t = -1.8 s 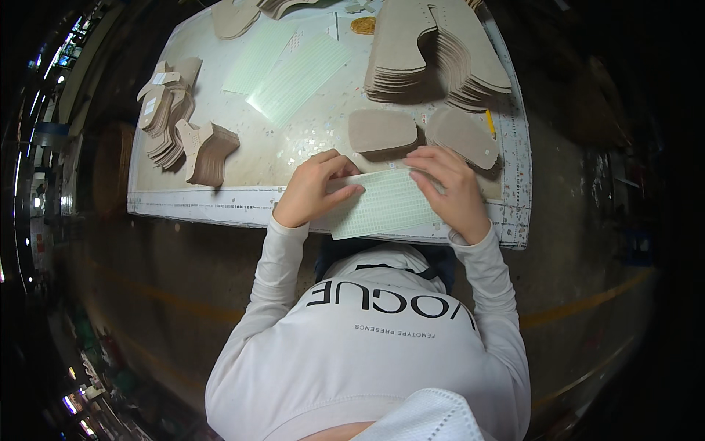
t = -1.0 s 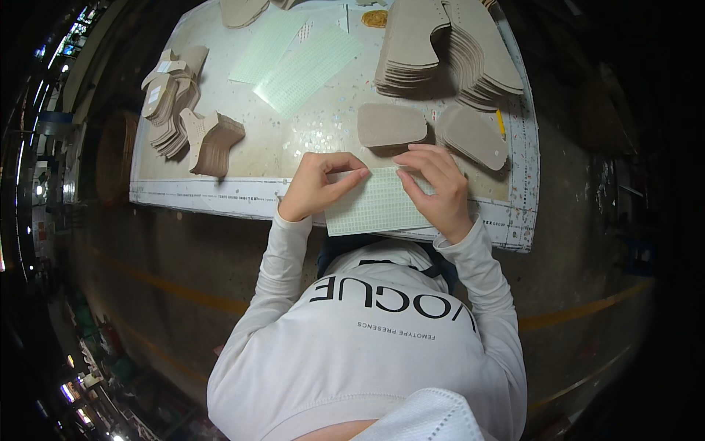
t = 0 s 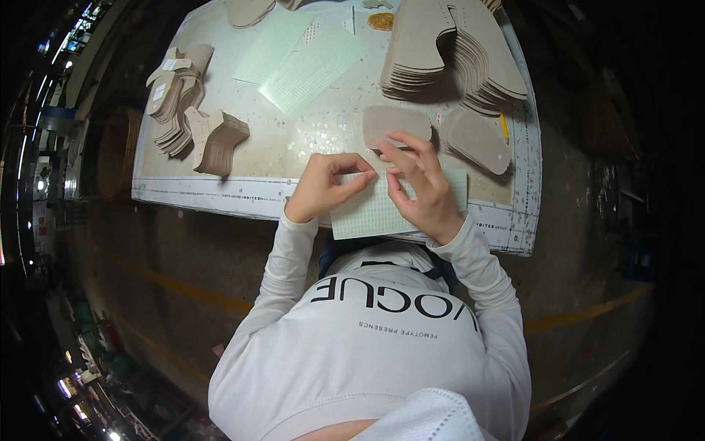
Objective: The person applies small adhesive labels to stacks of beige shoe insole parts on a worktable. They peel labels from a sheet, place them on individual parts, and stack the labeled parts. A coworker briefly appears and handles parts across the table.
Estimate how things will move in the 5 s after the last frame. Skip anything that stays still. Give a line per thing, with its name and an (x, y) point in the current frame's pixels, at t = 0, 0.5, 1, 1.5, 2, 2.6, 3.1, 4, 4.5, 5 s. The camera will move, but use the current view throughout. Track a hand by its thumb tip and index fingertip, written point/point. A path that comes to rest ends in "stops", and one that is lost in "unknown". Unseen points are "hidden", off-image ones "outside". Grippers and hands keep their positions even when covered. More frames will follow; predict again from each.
thin strip of labels: (381, 173) (401, 121) (425, 111) (425, 110) (442, 118) (426, 113) (429, 112) (432, 109) (429, 107) (435, 120)
left hand: (369, 177)/(366, 176) (355, 125)/(354, 114) (399, 146)/(406, 112) (403, 142)/(409, 110) (400, 143)/(406, 110) (402, 147)/(405, 113) (399, 137)/(409, 114) (401, 146)/(411, 117) (398, 145)/(406, 116) (380, 122)/(383, 91)
right hand: (394, 176)/(380, 138) (448, 132)/(445, 124) (430, 112)/(434, 108) (432, 119)/(430, 105) (431, 118)/(434, 107) (425, 126)/(421, 105) (425, 126)/(425, 105) (443, 113)/(440, 101) (432, 109)/(434, 99) (421, 116)/(426, 90)

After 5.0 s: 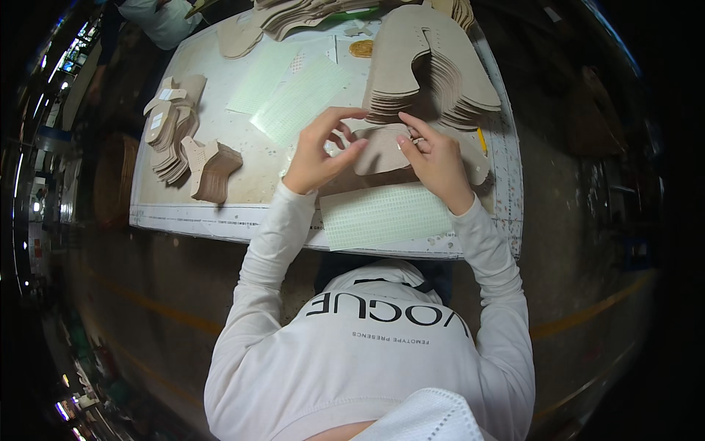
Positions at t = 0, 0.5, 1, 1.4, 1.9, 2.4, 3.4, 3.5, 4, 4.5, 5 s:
pale green label sheet: (387, 216) (387, 214) (386, 210) (380, 221) (375, 224) (380, 217) (377, 222) (376, 221) (327, 165) (302, 107) (302, 107)
smaller stack of rounded beige shoe parts: (383, 150) (383, 150) (383, 150) (383, 150) (383, 150) (383, 150) (383, 150) (383, 150) (383, 150) (381, 153) (377, 196)
thin strip of labels: (415, 140) (506, 176) hidden hidden hidden hidden hidden hidden hidden hidden hidden
thin strip of labels: hidden hidden hidden hidden hidden hidden hidden hidden (394, 170) (398, 186) (402, 200)
left hand: (364, 147)/(364, 117) (338, 210)/(337, 185) (347, 206)/(343, 197) (348, 206)/(346, 203) (350, 199)/(348, 200) (339, 202)/(339, 203) (340, 198)/(342, 196) (340, 198)/(342, 197) (267, 166)/(274, 166) (373, 160)/(374, 124) (373, 218)/(387, 174)
right hand: (401, 138)/(405, 112) (494, 167)/(497, 158) (444, 188)/(445, 182) (367, 202)/(362, 187) (364, 203)/(363, 194) (377, 192)/(374, 172) (361, 197)/(346, 168) (361, 197)/(345, 169) (397, 175)/(406, 134) (431, 188)/(427, 171) (406, 201)/(411, 197)

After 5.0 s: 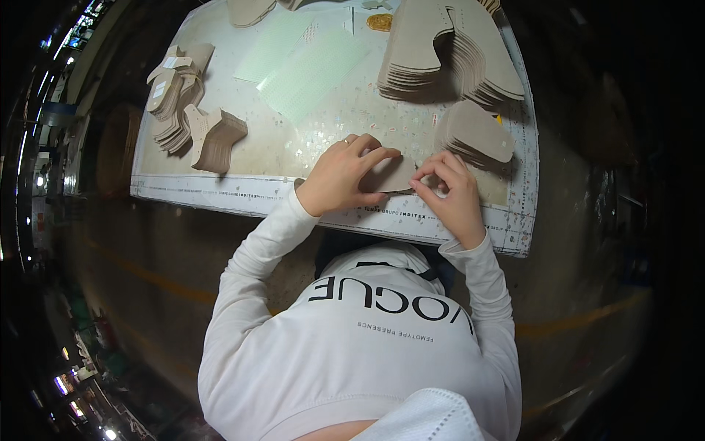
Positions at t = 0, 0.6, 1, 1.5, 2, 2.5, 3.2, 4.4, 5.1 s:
thin strip of labels: (413, 181) (406, 166) (412, 167) (405, 180) (407, 164) (400, 160) (407, 160) hidden hidden
left hand: (381, 197)/(399, 153) (386, 186)/(399, 157) (388, 191)/(395, 161) (393, 194)/(398, 161) (394, 183)/(394, 158) (395, 170)/(395, 160) (395, 195)/(394, 157) (391, 192)/(399, 155) (388, 191)/(402, 164)
right hand: (417, 182)/(423, 179) (410, 176)/(410, 173) (414, 174)/(411, 142) (406, 182)/(404, 144) (411, 168)/(416, 135) (407, 164)/(424, 135) (410, 171)/(406, 146) (429, 174)/(428, 129) (415, 166)/(410, 135)

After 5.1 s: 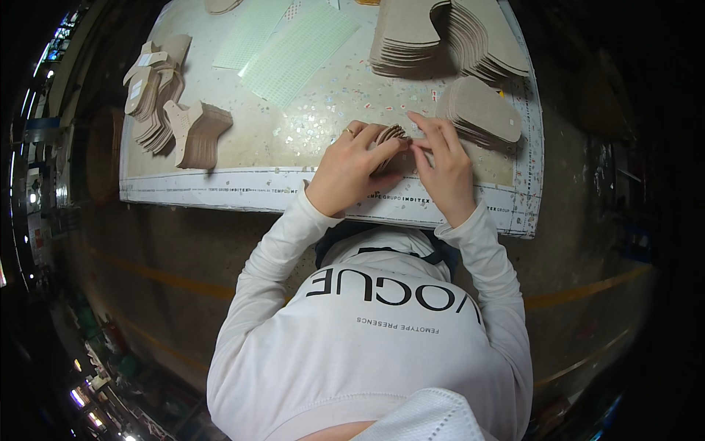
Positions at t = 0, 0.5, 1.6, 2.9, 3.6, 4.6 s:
smaller stack of rounded beige shoe parts: (391, 151) (391, 155) (341, 123) (384, 145) (368, 141) (370, 145)
larger stack of rounded beige shoe parts: (480, 112) (480, 112) (456, 145) (399, 179) (377, 182) (379, 181)
left hand: (388, 174)/(401, 146) (391, 187)/(393, 131) (342, 129)/(330, 112) (396, 206)/(343, 115) (387, 208)/(319, 116) (378, 201)/(350, 124)
right hand: (415, 147)/(408, 114) (397, 150)/(394, 132) (448, 167)/(457, 109) (415, 124)/(418, 93) (368, 193)/(364, 133) (415, 154)/(396, 105)

